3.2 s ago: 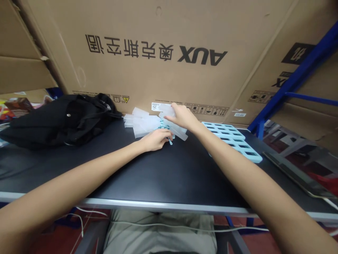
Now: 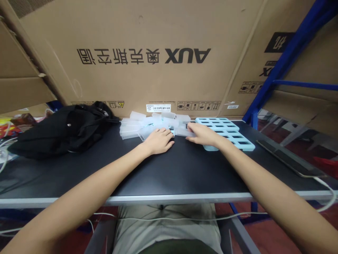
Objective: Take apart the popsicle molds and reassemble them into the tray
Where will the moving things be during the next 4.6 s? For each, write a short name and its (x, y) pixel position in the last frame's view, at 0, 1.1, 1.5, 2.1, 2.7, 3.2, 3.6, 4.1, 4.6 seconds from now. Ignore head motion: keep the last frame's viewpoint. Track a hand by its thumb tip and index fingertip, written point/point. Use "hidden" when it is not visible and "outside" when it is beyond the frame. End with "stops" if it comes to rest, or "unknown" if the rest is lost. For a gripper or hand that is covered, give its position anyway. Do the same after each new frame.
translucent popsicle mold cup: (183, 131) (180, 131) (172, 141) (169, 144) (173, 137) (153, 137) (163, 142) (164, 145) (164, 145)
light blue slotted mold lid: hidden (170, 151) (169, 152) (168, 153) (160, 143) (146, 128) (157, 136) (163, 136) (164, 135)
light blue popsicle stick: hidden hidden hidden hidden hidden hidden (169, 130) (171, 121) (161, 130)
left hand: (174, 142)/(173, 138) (162, 154)/(164, 153) (163, 155)/(161, 154) (164, 155)/(160, 148) (164, 146)/(159, 134) (152, 131)/(149, 122) (162, 143)/(159, 133) (166, 147)/(156, 137) (163, 147)/(158, 138)
right hand: (188, 138)/(191, 133) (187, 132)/(185, 130) (178, 140)/(169, 127) (173, 145)/(165, 137) (174, 141)/(182, 130) (171, 137)/(169, 136) (173, 136)/(171, 134) (165, 131)/(165, 133) (163, 139)/(164, 132)

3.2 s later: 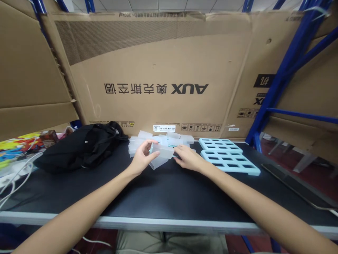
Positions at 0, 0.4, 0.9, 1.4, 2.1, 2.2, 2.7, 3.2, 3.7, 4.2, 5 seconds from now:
translucent popsicle mold cup: (161, 157) (169, 162) (170, 165) (170, 165) (207, 135) stops
translucent popsicle mold cup: hidden hidden hidden hidden (186, 153) (186, 153) (186, 153) (184, 151) (185, 154) (187, 156) (174, 154)
translucent popsicle mold cup: hidden hidden hidden hidden hidden hidden hidden hidden (131, 132) (128, 145) (136, 144)
light blue slotted mold lid: (155, 149) (164, 156) (170, 157) (171, 156) (208, 129) (207, 131) stops
light blue slotted mold lid: hidden hidden hidden hidden hidden hidden hidden hidden (167, 155) (169, 164) (169, 164)
light blue popsicle stick: hidden (175, 151) (177, 144) (169, 151) (210, 125) (209, 127) (207, 128) stops
left hand: (160, 151)/(157, 143) (168, 163)/(165, 153) (172, 167)/(162, 156) (169, 167)/(164, 157) (164, 164)/(163, 163) (163, 165)/(163, 164) (164, 167)/(163, 160) (163, 170)/(166, 161) (134, 137)/(129, 129) (130, 144)/(127, 144) (136, 142)/(138, 142)
right hand: (176, 157)/(174, 156) (178, 156)/(176, 154) (171, 152)/(171, 153) (170, 159)/(170, 152) (205, 129)/(211, 128) (203, 132)/(209, 130) (201, 138)/(209, 130) (186, 153)/(187, 150) (169, 161)/(168, 155) (188, 166)/(184, 154) (173, 155)/(175, 152)

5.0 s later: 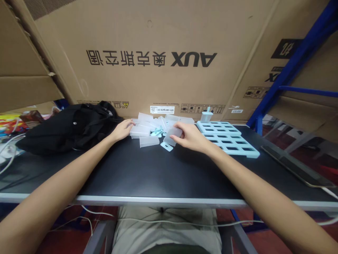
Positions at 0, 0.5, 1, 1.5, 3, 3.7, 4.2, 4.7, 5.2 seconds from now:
translucent popsicle mold cup: (173, 135) (179, 147) (179, 149) (174, 151) (184, 144) (180, 137) (184, 127) (177, 136) (172, 143)
light blue slotted mold lid: (167, 147) (176, 157) (178, 158) (175, 160) (182, 153) (176, 148) (174, 124) (170, 130) (166, 134)
light blue popsicle stick: hidden hidden hidden hidden (170, 131) (176, 123) (156, 121) (164, 125) (162, 130)
left hand: (132, 124)/(134, 124) (170, 160)/(172, 149) (171, 160)/(170, 151) (173, 162)/(171, 149) (166, 135)/(166, 137) (174, 136)/(172, 130) (167, 126)/(165, 127) (169, 128)/(168, 128) (173, 136)/(171, 123)
right hand: (172, 137)/(174, 134) (179, 147)/(178, 144) (181, 150)/(178, 147) (178, 157)/(174, 148) (186, 151)/(180, 142) (179, 140)/(177, 126) (182, 127)/(191, 125) (175, 135)/(179, 131) (171, 140)/(176, 136)

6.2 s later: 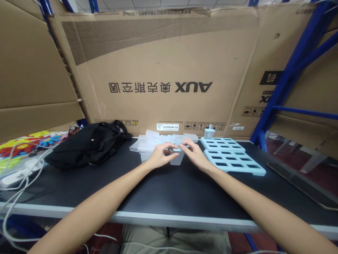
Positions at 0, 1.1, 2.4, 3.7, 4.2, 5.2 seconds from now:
translucent popsicle mold cup: (177, 157) (178, 155) (215, 135) stops
light blue slotted mold lid: (178, 150) (179, 148) (217, 131) stops
light blue popsicle stick: (178, 145) (178, 144) (219, 127) (216, 127) stops
left hand: (178, 154)/(178, 149) (176, 154)/(175, 147) (179, 161)/(180, 159) (168, 154)/(168, 154) (169, 155)/(169, 155) (175, 160)/(175, 158)
right hand: (181, 145)/(181, 149) (176, 153)/(178, 142) (212, 136)/(221, 130) (185, 150)/(183, 142) (192, 144)/(193, 140) (186, 146)/(188, 141)

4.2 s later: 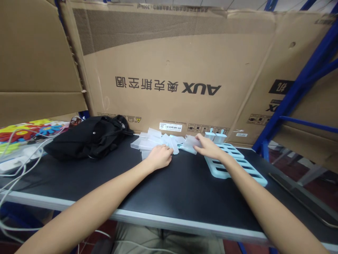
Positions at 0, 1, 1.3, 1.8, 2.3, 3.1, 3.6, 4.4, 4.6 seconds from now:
translucent popsicle mold cup: (192, 143) (188, 147) (192, 151) (196, 154) (192, 157) (184, 161) stops
left hand: (171, 156)/(170, 155) (177, 161)/(176, 159) (177, 161)/(177, 159) (183, 168)/(184, 161) (181, 172)/(179, 167) (182, 175)/(177, 161) stops
right hand: (196, 147)/(196, 143) (189, 148)/(191, 143) (197, 155)/(196, 150) (197, 147)/(202, 148) (194, 154)/(189, 147) (188, 159)/(185, 154) (189, 160)/(186, 155) (190, 161)/(187, 156) (189, 162)/(182, 155)

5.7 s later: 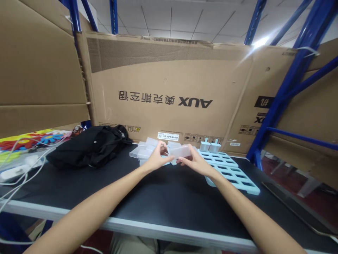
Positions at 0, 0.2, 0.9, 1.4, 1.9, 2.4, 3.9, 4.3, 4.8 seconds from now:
translucent popsicle mold cup: (180, 152) (161, 149) (174, 163) (177, 168) (178, 169) (177, 168) (229, 148) (226, 150) (225, 149)
light blue slotted mold lid: (169, 153) (162, 141) (175, 156) (178, 160) (179, 160) (178, 160) (230, 144) (226, 146) (226, 146)
light blue popsicle stick: hidden hidden hidden (184, 155) (185, 147) (184, 148) (231, 140) (227, 143) (227, 142)
left hand: (174, 157)/(166, 149) (162, 143)/(154, 138) (176, 160)/(172, 156) (178, 170)/(174, 160) (178, 170)/(174, 160) (179, 170)/(175, 160) (179, 177)/(183, 171) (178, 178)/(182, 177) (178, 179)/(181, 178)
right hand: (180, 158)/(180, 153) (176, 166)/(173, 161) (181, 160)/(182, 161) (187, 163)/(182, 159) (185, 151)/(187, 148) (181, 153)/(185, 151) (222, 145)/(230, 142) (218, 152)/(226, 146) (220, 151)/(230, 143)

